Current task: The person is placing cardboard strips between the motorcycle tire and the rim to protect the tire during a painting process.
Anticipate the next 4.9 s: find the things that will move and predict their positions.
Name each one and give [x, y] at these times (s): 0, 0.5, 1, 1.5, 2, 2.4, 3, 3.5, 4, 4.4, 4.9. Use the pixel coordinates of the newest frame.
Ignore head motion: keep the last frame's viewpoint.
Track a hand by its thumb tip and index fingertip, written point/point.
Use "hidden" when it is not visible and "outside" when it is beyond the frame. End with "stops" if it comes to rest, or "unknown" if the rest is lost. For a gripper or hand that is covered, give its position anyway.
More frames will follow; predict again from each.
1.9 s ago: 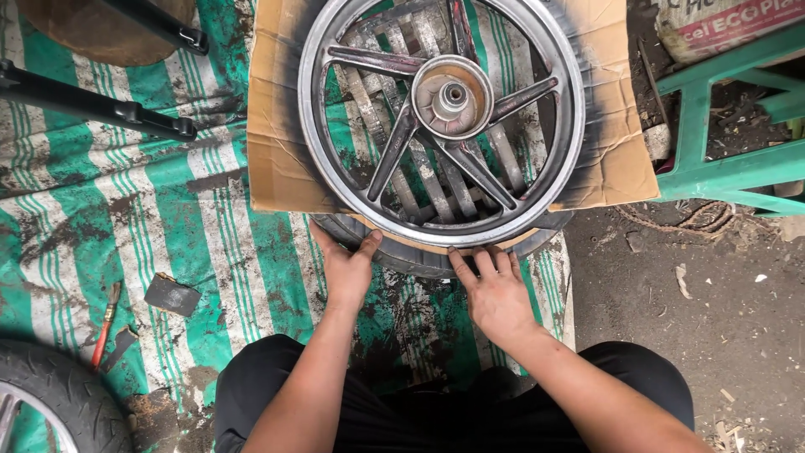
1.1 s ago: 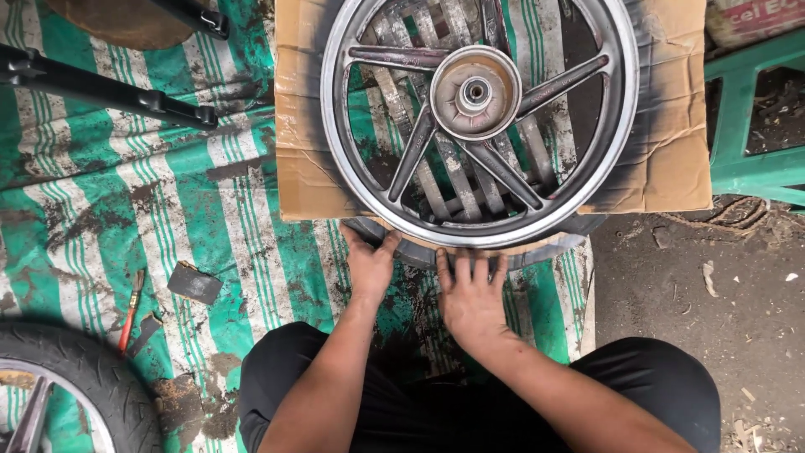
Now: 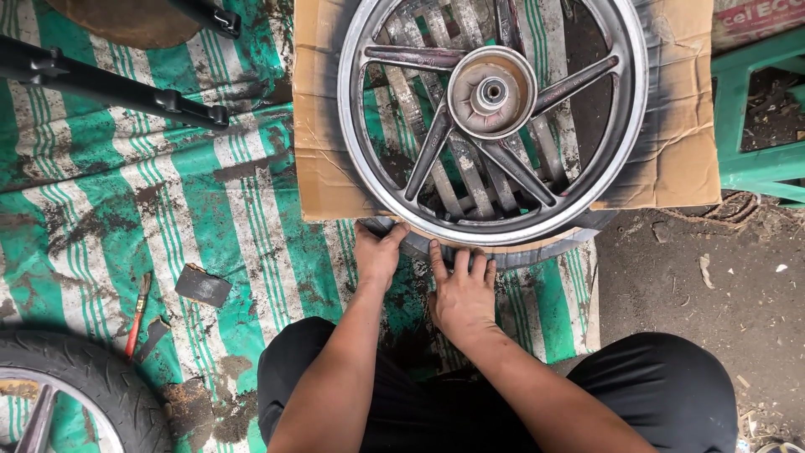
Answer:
left hand: [407, 225]/[384, 225] [400, 222]/[384, 226] [388, 220]/[375, 221] [396, 219]/[358, 221] [408, 233]/[355, 224] [403, 225]/[358, 223] [392, 220]/[359, 223] [428, 231]/[382, 232] [434, 235]/[386, 237] [432, 229]/[387, 233] [438, 232]/[392, 241]
right hand: [434, 294]/[436, 243] [440, 284]/[430, 241] [442, 284]/[429, 244] [439, 276]/[427, 241] [437, 279]/[428, 243] [438, 276]/[430, 240] [439, 272]/[431, 239] [442, 282]/[435, 238] [443, 283]/[440, 242] [446, 280]/[441, 239] [490, 295]/[493, 248]

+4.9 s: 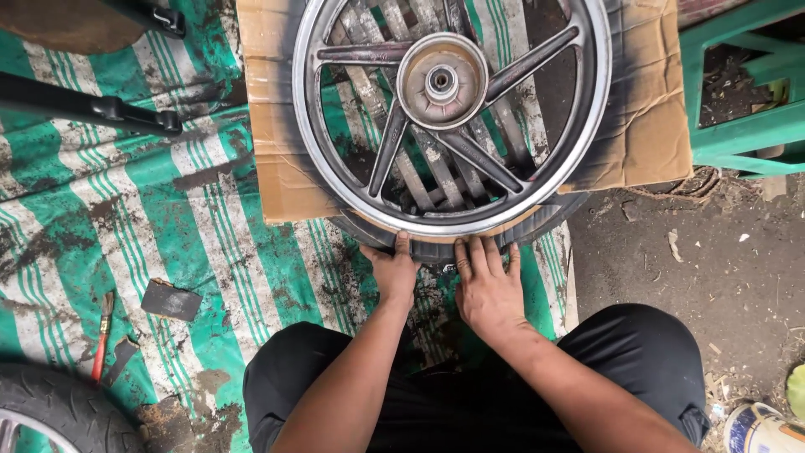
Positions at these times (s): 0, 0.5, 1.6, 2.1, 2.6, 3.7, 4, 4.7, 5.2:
left hand: [406, 226]/[362, 239] [421, 249]/[361, 247] [419, 243]/[358, 243] [424, 240]/[370, 244] [395, 227]/[378, 236] [388, 207]/[345, 223] [371, 213]/[338, 224] [373, 214]/[342, 225] [392, 221]/[342, 220]
right hand: [461, 284]/[460, 238] [469, 280]/[468, 236] [496, 277]/[498, 233] [492, 278]/[501, 232] [502, 242]/[547, 208] [535, 202]/[545, 213] [523, 211]/[542, 214] [517, 211]/[544, 210] [509, 209]/[535, 205]

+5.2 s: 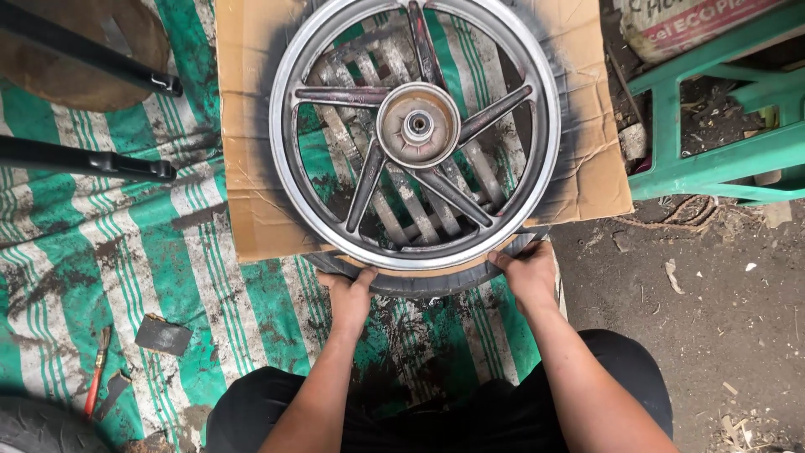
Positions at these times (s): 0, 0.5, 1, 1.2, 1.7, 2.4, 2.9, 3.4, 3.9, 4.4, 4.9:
curved paint-stained cardboard strip: [428, 282] [426, 280] [431, 277] [432, 277] [432, 276] [438, 312] [428, 321] [437, 305] [439, 288] [424, 276] [413, 277]
left hand: [372, 268]/[327, 266] [372, 266]/[327, 267] [372, 265]/[332, 265] [371, 263]/[334, 263] [370, 261]/[331, 262] [349, 245]/[319, 265] [340, 250]/[317, 256] [335, 261]/[311, 269] [359, 263]/[352, 275] [332, 241]/[337, 260] [341, 243]/[331, 266]
right hand: [492, 254]/[519, 249] [489, 253]/[517, 247] [495, 254]/[523, 247] [495, 253]/[522, 247] [488, 254]/[512, 251] [516, 287]/[502, 272] [496, 275]/[491, 265] [517, 240]/[522, 247] [503, 236]/[545, 236] [519, 259]/[555, 218] [432, 304]/[422, 274]

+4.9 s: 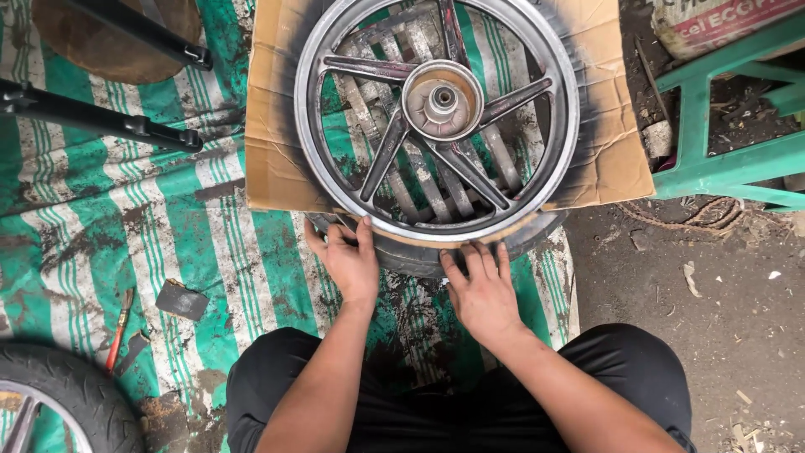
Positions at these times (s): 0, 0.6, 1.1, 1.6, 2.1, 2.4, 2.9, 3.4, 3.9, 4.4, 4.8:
curved paint-stained cardboard strip: [435, 255] [453, 259] [452, 263] [453, 262] [453, 261] [457, 264] [455, 266] [456, 269] [461, 269] [464, 273] [456, 269]
left hand: [367, 218]/[355, 239] [373, 227]/[352, 237] [376, 232]/[353, 230] [375, 231]/[359, 233] [368, 231]/[357, 228] [363, 229]/[337, 234] [361, 230]/[335, 234] [358, 234]/[334, 238] [378, 240]/[338, 239] [377, 245]/[340, 243] [370, 239]/[336, 241]
right hand: [451, 284]/[444, 253] [432, 279]/[424, 257] [426, 283]/[412, 252] [419, 284]/[405, 248] [421, 286]/[406, 249] [421, 284]/[405, 250] [405, 281]/[403, 249] [394, 268]/[382, 252] [398, 264]/[386, 250] stops

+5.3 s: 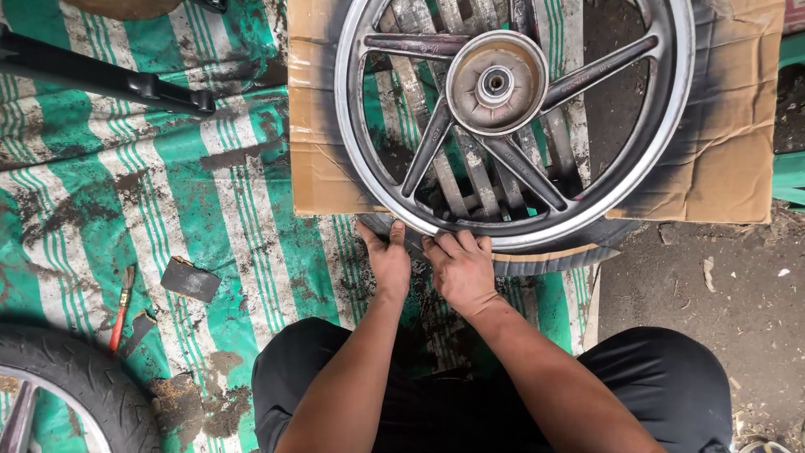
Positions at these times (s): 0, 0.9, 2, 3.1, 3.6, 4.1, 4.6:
curved paint-stained cardboard strip: [497, 264] [493, 257] [486, 262] [510, 254] [504, 254] [511, 253] [510, 248]
left hand: [398, 221]/[357, 220] [433, 241]/[372, 236] [423, 241]/[377, 238] [497, 247]/[439, 258] [500, 241]/[442, 263] [540, 236]/[480, 261] [538, 233]/[477, 268]
right hand: [427, 249]/[423, 241] [465, 263]/[456, 251] [482, 269]/[470, 256] [551, 257]/[534, 245] [542, 254]/[532, 245] [587, 240]/[581, 224] [591, 228]/[574, 221]

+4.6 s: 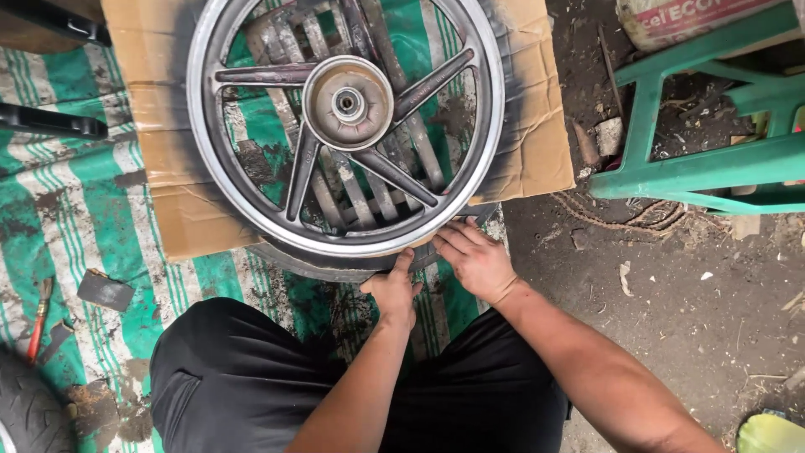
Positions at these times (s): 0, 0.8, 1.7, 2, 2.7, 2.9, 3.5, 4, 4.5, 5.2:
curved paint-stained cardboard strip: [380, 263] [380, 262] [377, 268] [375, 271] [373, 271] [372, 272] [377, 262] [357, 258] stops
left hand: [411, 249]/[368, 282] [413, 243]/[367, 283] [416, 247]/[365, 281] [415, 249]/[365, 283] [418, 263]/[408, 238] [417, 258]/[407, 253] [412, 255]/[406, 256] [400, 276]/[397, 272] [265, 230]/[266, 243] [268, 208]/[264, 217]
right hand: [444, 243]/[432, 237] [449, 232]/[446, 228] [456, 220]/[469, 222] [450, 220]/[466, 216] [460, 204]/[468, 202] [459, 202]/[466, 203] [456, 212]/[467, 208] [470, 202]/[494, 215] [452, 238]/[453, 250] [445, 240]/[446, 254]

